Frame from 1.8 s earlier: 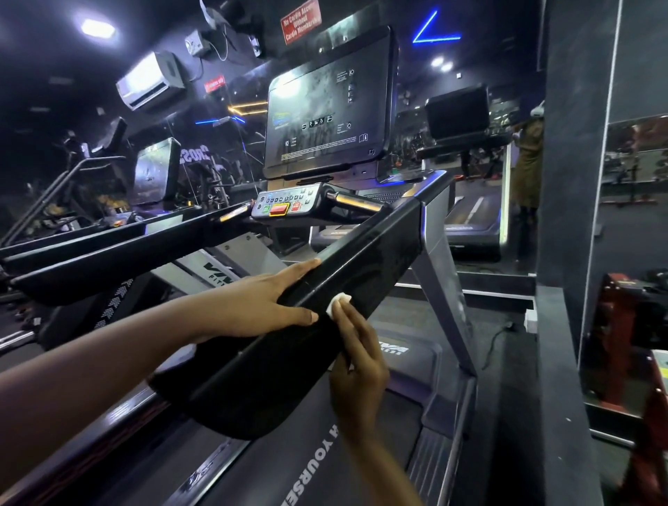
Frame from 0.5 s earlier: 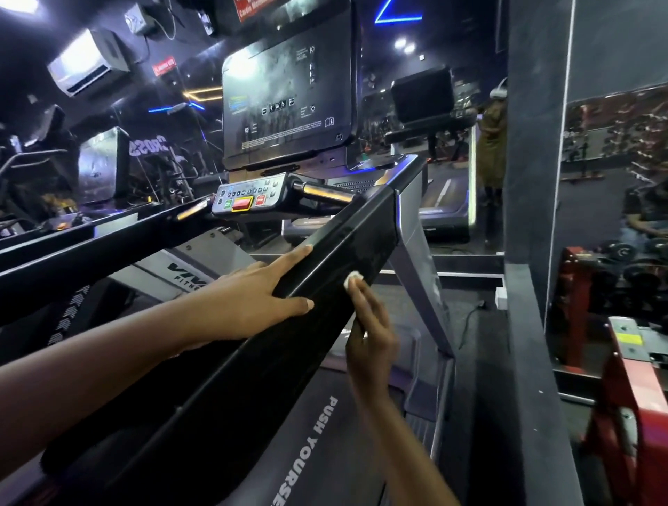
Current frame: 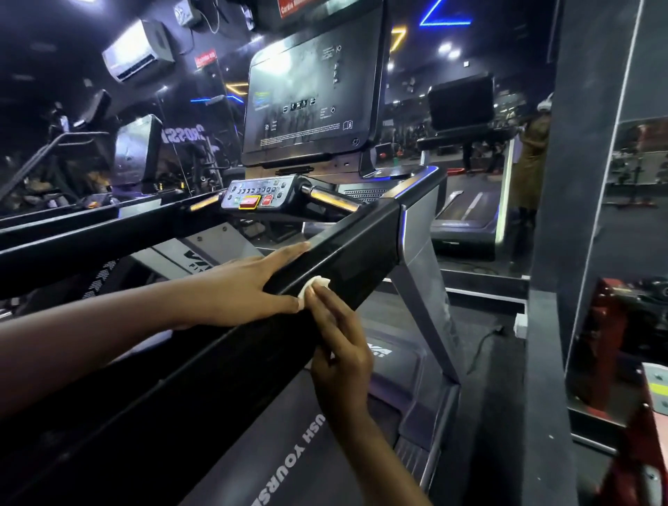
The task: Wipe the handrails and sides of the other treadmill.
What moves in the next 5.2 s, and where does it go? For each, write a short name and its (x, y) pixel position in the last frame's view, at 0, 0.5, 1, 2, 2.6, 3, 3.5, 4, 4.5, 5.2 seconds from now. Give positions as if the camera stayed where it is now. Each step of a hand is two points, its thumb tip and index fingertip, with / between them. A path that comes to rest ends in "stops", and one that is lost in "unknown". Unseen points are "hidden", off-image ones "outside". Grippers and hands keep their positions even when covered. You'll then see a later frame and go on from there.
small white wipe: (312, 289) (345, 240) (376, 209) (370, 223) (389, 221) (398, 209) (388, 267) (383, 233) (384, 218) (381, 255)
left hand: (308, 301)/(315, 234) (313, 297)/(317, 236) (306, 296)/(316, 235) (345, 266)/(351, 214) (346, 265)/(351, 214) (344, 264)/(350, 214) (345, 263)/(350, 214) (345, 262)/(350, 214) (344, 262)/(349, 214) (312, 301)/(319, 238)
right hand: (328, 321)/(321, 288) (352, 269)/(348, 241) (383, 228)/(373, 210) (376, 249)/(372, 224) (395, 245)/(390, 220) (402, 236)/(398, 215) (389, 292)/(390, 267) (385, 258)/(384, 232) (389, 242)/(386, 218) (383, 281)/(383, 256)

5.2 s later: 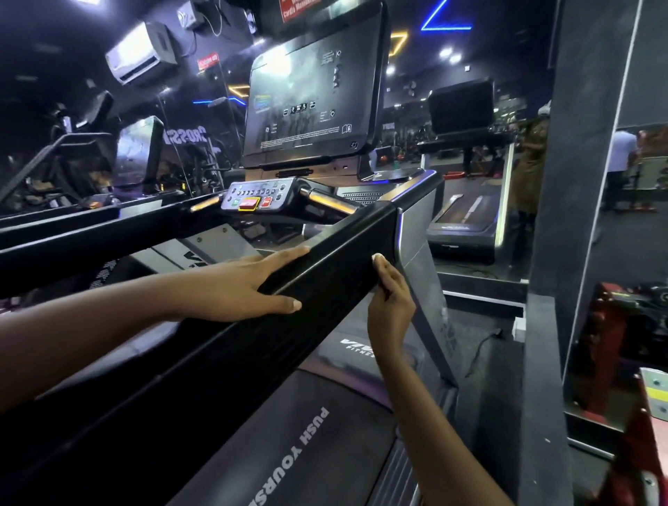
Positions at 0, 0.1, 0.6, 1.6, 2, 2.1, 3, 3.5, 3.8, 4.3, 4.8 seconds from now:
small white wipe: (377, 258) (365, 270) (340, 282) (283, 334) (181, 421) (236, 390) outside outside outside (28, 497) (73, 342)
left hand: (307, 302)/(315, 240) (291, 319)/(304, 248) (249, 359)/(273, 268) (150, 416)/(202, 306) (128, 433)/(176, 322) (136, 429)/(177, 322) outside outside outside outside (4, 357)/(28, 351)
right hand: (379, 283)/(379, 258) (363, 299)/(365, 272) (334, 311)/(333, 282) (285, 369)/(284, 331) (182, 473)/(184, 419) (239, 436)/(231, 383) outside outside outside (36, 491)/(26, 490) (71, 342)/(70, 341)

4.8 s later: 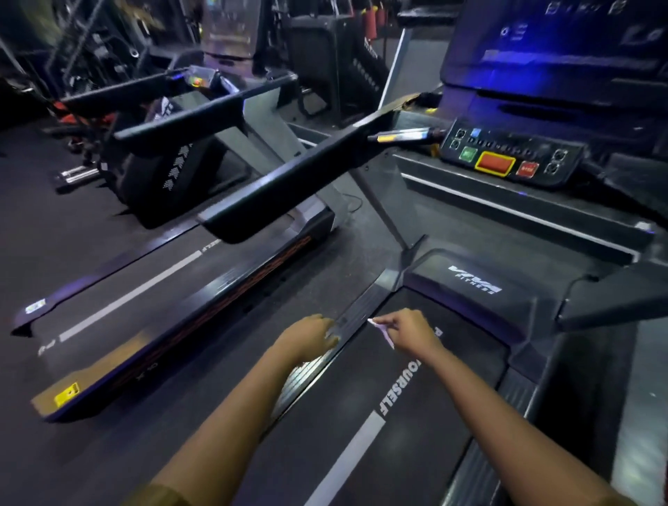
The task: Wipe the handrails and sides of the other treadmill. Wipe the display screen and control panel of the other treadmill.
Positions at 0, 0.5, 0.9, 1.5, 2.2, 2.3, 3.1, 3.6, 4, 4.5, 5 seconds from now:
small white wipe: (381, 329) (458, 189) (490, 110) (483, 69) (485, 68) (481, 70) (464, 50) (453, 73) (469, 68) outside outside
left hand: (335, 339)/(331, 324) (399, 200)/(403, 187) (427, 127)/(431, 108) (457, 97)/(456, 62) (459, 106)/(465, 79) (459, 105)/(466, 78) (453, 59)/(445, 40) (445, 65)/(440, 48) (450, 51)/(446, 35) (460, 4)/outside (468, 10)/outside
right hand: (384, 331)/(372, 324) (465, 185)/(459, 177) (495, 106)/(490, 99) (485, 81)/(478, 83) (494, 79)/(483, 79) (487, 79)/(477, 80) (467, 61)/(460, 57) (457, 79)/(450, 82) (472, 73)/(464, 78) (484, 2)/outside outside

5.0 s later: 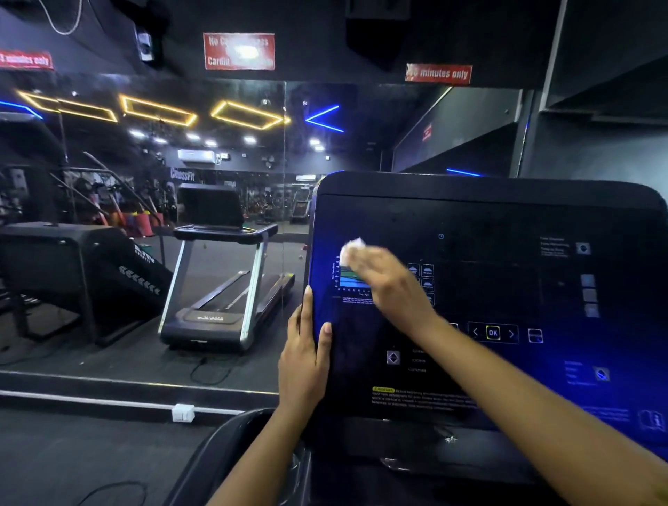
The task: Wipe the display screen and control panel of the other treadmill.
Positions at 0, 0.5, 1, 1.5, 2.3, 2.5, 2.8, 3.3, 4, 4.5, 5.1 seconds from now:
small white wipe: (352, 251) (331, 261) (321, 186) (370, 180) (393, 195) (373, 253) (376, 219) (351, 317) (362, 379) (379, 355) (352, 388)
left hand: (329, 326)/(305, 287) (325, 282)/(315, 252) (321, 286)/(313, 253) (321, 286)/(311, 254) (320, 287)/(310, 256) (322, 288)/(311, 256) (320, 287)/(310, 256) (320, 289)/(310, 257) (334, 293)/(310, 257) stops
right hand: (371, 275)/(347, 261) (346, 280)/(327, 268) (333, 200)/(322, 192) (378, 197)/(363, 185) (405, 211)/(388, 201) (394, 274)/(368, 260) (391, 242)/(369, 235) (367, 337)/(345, 324) (372, 395)/(353, 379) (399, 381)/(372, 358) (363, 407)/(346, 393)

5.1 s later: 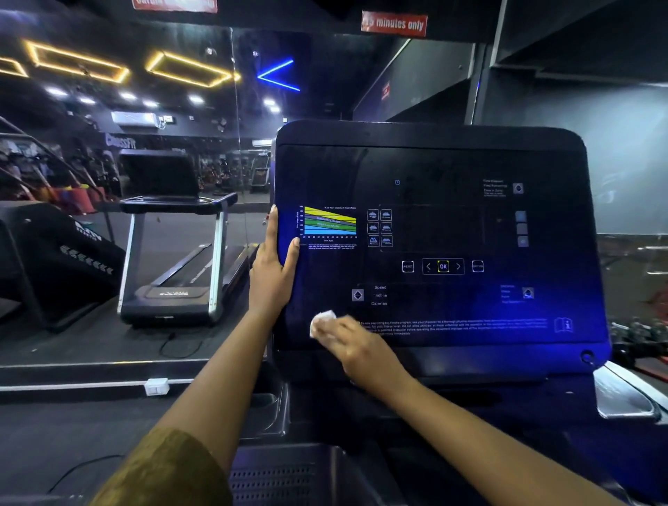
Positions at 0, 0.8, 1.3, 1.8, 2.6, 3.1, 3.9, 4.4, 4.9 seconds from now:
small white wipe: (322, 323) (371, 153) (402, 164) (439, 132) (413, 149) (409, 168) (380, 228) (377, 315) (362, 357)
left hand: (295, 239)/(272, 206) (338, 245)/(326, 212) (337, 245)/(327, 211) (336, 246)/(327, 212) (337, 247)/(327, 211) (336, 245)/(327, 212) (336, 249)/(327, 216) (333, 292)/(326, 255) (333, 292)/(326, 255)
right hand: (332, 338)/(317, 329) (380, 165)/(363, 157) (414, 186)/(392, 176) (450, 154)/(434, 133) (422, 169)/(407, 154) (416, 193)/(400, 179) (394, 244)/(374, 236) (389, 325)/(371, 317) (369, 372)/(352, 365)

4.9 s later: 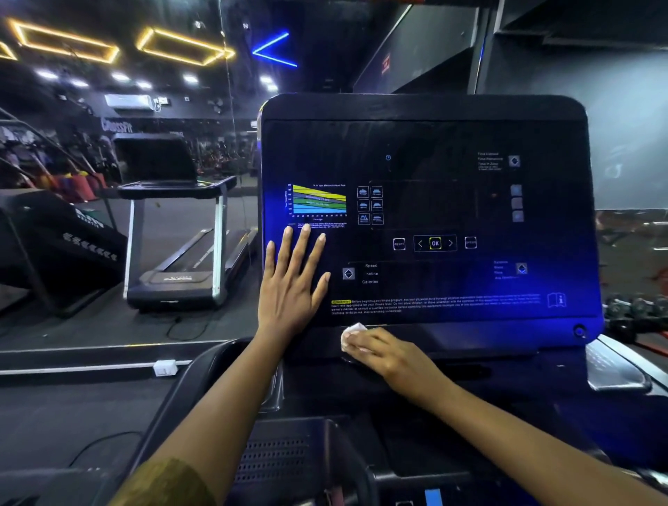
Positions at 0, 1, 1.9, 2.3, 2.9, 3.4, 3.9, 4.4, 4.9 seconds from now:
small white wipe: (353, 335) (435, 333) (373, 347) (442, 351) (378, 262) (389, 211) (420, 297) (413, 226) (455, 135)
left hand: (324, 271)/(316, 234) (348, 301)/(336, 263) (346, 299)/(335, 261) (354, 290)/(341, 253) (354, 274)/(328, 245) (354, 275)/(329, 246) (369, 270)/(350, 236) (379, 245)/(361, 214) (381, 246)/(362, 214)
right hand: (359, 349)/(343, 342) (461, 353)/(434, 329) (383, 361)/(364, 353) (475, 363)/(438, 348) (387, 284)/(364, 275) (408, 232)/(384, 226) (441, 299)/(412, 295) (435, 240)/(407, 226) (465, 162)/(446, 144)

